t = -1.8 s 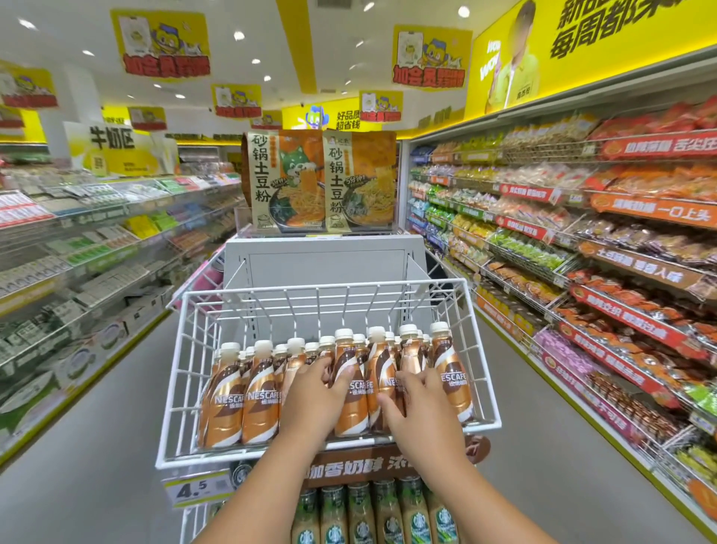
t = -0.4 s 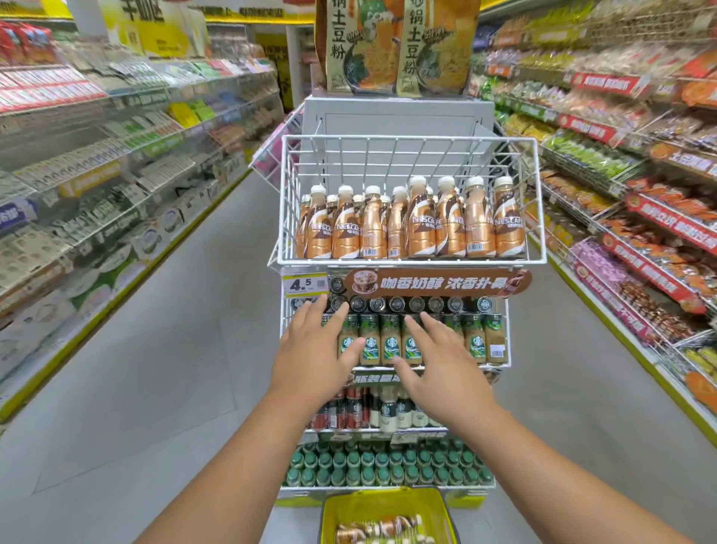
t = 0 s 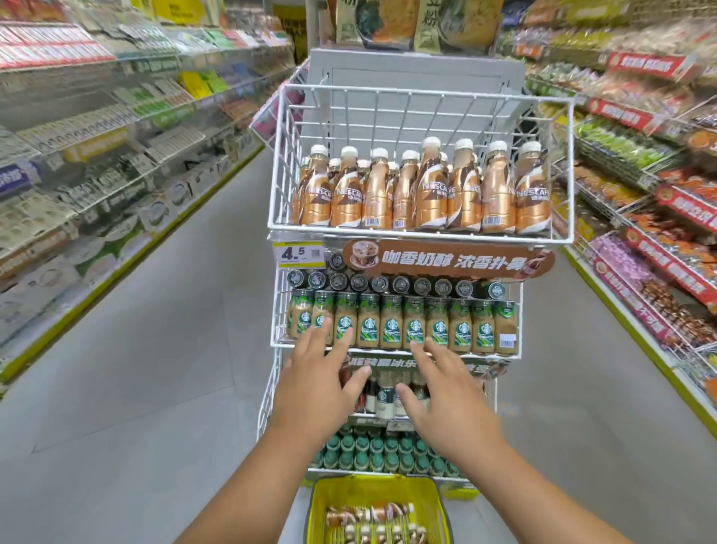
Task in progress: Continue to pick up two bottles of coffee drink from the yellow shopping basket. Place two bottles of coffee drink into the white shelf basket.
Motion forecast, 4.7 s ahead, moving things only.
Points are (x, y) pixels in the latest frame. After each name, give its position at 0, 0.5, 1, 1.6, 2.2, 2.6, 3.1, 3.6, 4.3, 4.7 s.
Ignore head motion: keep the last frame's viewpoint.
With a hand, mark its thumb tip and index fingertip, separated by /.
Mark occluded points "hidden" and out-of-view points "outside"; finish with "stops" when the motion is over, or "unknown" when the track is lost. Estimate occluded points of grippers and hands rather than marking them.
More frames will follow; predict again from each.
brown Nescafe coffee bottle: hidden outside outside outside outside (357, 540) (367, 521) (388, 494) (415, 383) (320, 313)
brown Nescafe coffee bottle: hidden outside outside outside outside (405, 542) (401, 513) (430, 482) (501, 377) (432, 323)
left hand: (366, 362)/(349, 320) (375, 475)/(360, 443) (372, 533)/(359, 511) outside/(346, 533) outside (363, 540)/(353, 535) (371, 520)/(362, 512) (392, 494)/(377, 482) (425, 375)/(381, 347) (348, 312)/(307, 281)
right hand: (399, 379)/(416, 333) (398, 489)/(407, 454) (409, 537)/(416, 511) (411, 540)/(419, 535) outside outside/(403, 541) (394, 517)/(401, 508) (420, 492)/(427, 481) (483, 393)/(487, 348) (411, 337)/(436, 295)

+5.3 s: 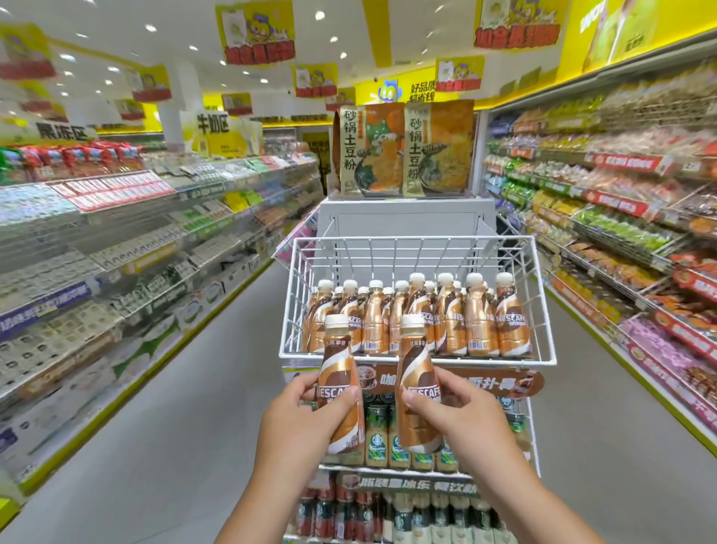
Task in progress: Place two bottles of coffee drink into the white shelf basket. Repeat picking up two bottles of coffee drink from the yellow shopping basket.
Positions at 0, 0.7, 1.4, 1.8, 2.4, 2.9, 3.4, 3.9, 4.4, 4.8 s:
brown Nescafe coffee bottle: (338, 387) (356, 309) (361, 316) stops
brown Nescafe coffee bottle: (417, 385) (393, 311) (389, 315) stops
left hand: (355, 384)/(332, 369) (367, 305)/(345, 297) (371, 311)/(348, 303) (364, 322)/(338, 301) (375, 392)/(355, 353) (343, 463)/(326, 410) outside/(329, 497) outside outside outside
right hand: (406, 391)/(419, 366) (381, 306)/(407, 294) (379, 313)/(404, 304) (394, 329)/(408, 313) (415, 397)/(423, 356) (390, 470)/(411, 418) outside/(409, 506) outside outside outside

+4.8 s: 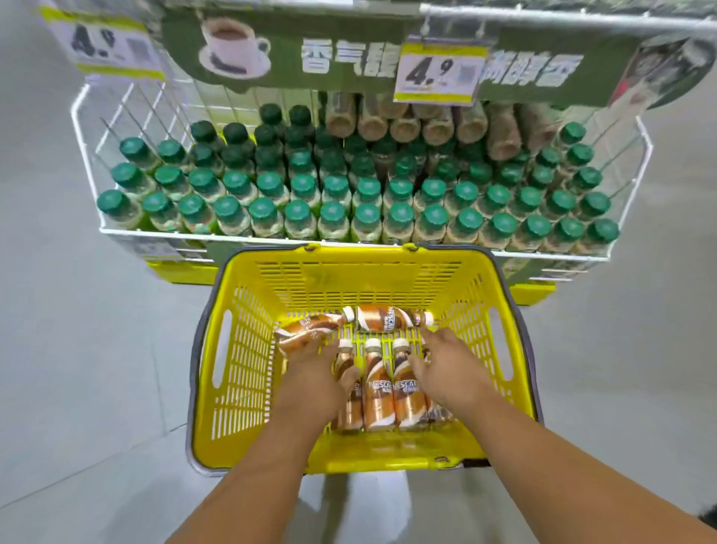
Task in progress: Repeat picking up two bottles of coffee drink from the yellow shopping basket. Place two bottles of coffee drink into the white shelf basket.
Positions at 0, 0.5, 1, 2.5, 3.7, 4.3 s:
brown Nescafe coffee bottle: (348, 387) (348, 387) (331, 387) hidden hidden hidden
brown Nescafe coffee bottle: (437, 393) (434, 383) (421, 385) hidden hidden hidden
left hand: (357, 368)/(335, 338) (354, 371)/(328, 358) (349, 392)/(323, 396) unknown
right hand: (410, 355)/(423, 327) (436, 361)/(438, 367) (410, 382)/(428, 372) unknown

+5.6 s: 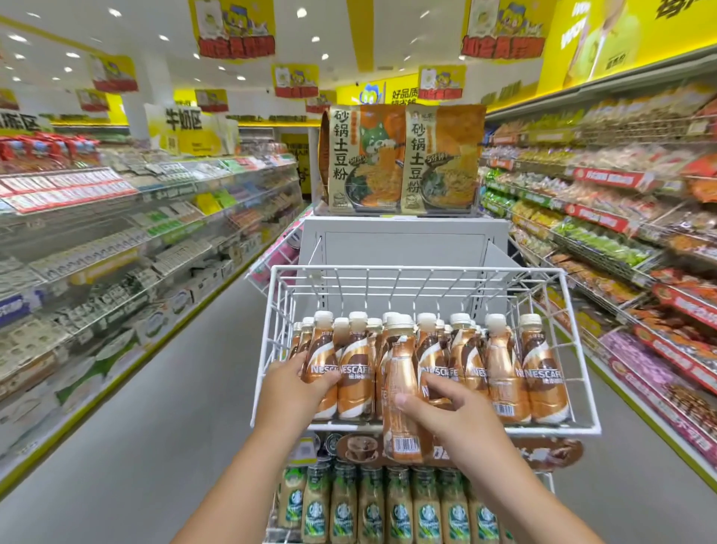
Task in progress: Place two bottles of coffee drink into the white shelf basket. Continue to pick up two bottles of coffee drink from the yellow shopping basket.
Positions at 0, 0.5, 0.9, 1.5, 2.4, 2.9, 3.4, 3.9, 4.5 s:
brown Nescafe coffee bottle: (402, 390) (384, 384) (361, 381) (276, 361) (286, 364) (285, 358) stops
left hand: (339, 366)/(304, 346) (369, 409)/(350, 372) (375, 418)/(344, 374) (295, 385)/(268, 375) (297, 384)/(271, 355) (294, 383)/(259, 349) (334, 412)/(323, 352) outside/(401, 498) outside
right hand: (398, 389)/(418, 356) (378, 383)/(398, 353) (360, 385)/(376, 354) (405, 403)/(426, 344) (410, 405)/(433, 352) (402, 410)/(427, 356) (385, 430)/(407, 367) outside/(513, 500) outside

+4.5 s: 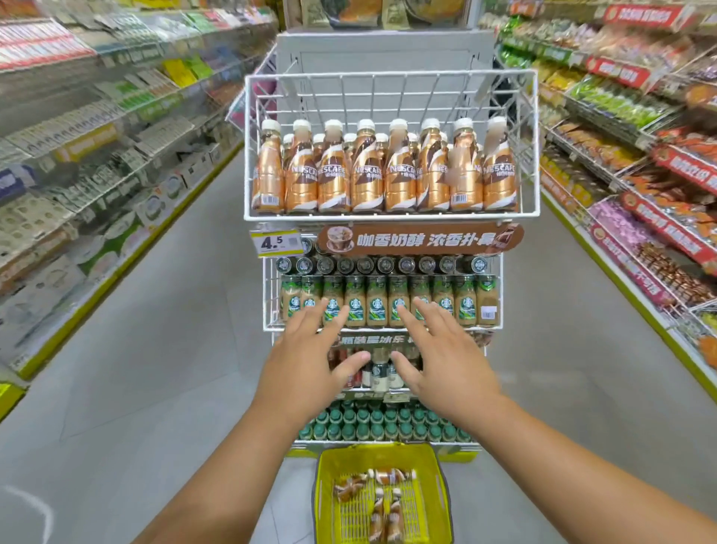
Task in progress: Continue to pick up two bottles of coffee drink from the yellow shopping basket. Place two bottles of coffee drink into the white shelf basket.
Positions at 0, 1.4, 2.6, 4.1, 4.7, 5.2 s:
brown Nescafe coffee bottle: (352, 486) (352, 486) (361, 489) (377, 366) (327, 261) (259, 185)
brown Nescafe coffee bottle: (394, 517) (394, 517) (395, 509) (431, 367) (417, 272) (372, 213)
left hand: (366, 348)/(346, 299) (374, 482)/(365, 460) (368, 493)/(359, 490) (381, 362)/(366, 345) (349, 253)/(335, 230) (309, 163)/(304, 166)
right hand: (393, 348)/(402, 299) (386, 495)/(389, 478) (387, 510)/(393, 509) (414, 365)/(418, 349) (397, 266)/(400, 258) (378, 174)/(395, 162)

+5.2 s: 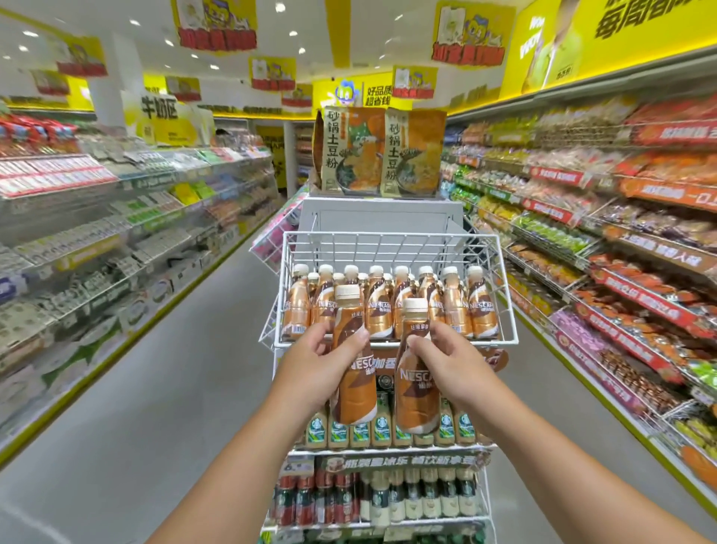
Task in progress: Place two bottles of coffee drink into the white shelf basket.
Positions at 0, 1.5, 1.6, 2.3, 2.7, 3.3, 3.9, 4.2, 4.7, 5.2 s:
brown Nescafe coffee bottle: (352, 357) (448, 233) (447, 239) (440, 256) (440, 262) (439, 263) (435, 265) (426, 272) hidden hidden
brown Nescafe coffee bottle: (417, 368) (485, 234) (477, 243) (461, 256) (458, 263) (456, 266) (453, 266) (439, 269) stops
left hand: (368, 329)/(355, 324) (453, 241)/(453, 225) (450, 247)/(451, 233) (440, 263)/(442, 256) (442, 267)/(439, 259) (442, 268)/(441, 261) (432, 267)/(429, 250) (424, 282)/(413, 255) (445, 326)/(421, 289) (468, 377)/(435, 326)
right hand: (409, 331)/(415, 317) (481, 241)/(484, 221) (476, 251)/(476, 231) (465, 263)/(455, 242) (461, 264)/(454, 258) (459, 269)/(450, 257) (452, 267)/(453, 252) (440, 281)/(445, 261) (478, 324)/(476, 290) (508, 378)/(498, 327)

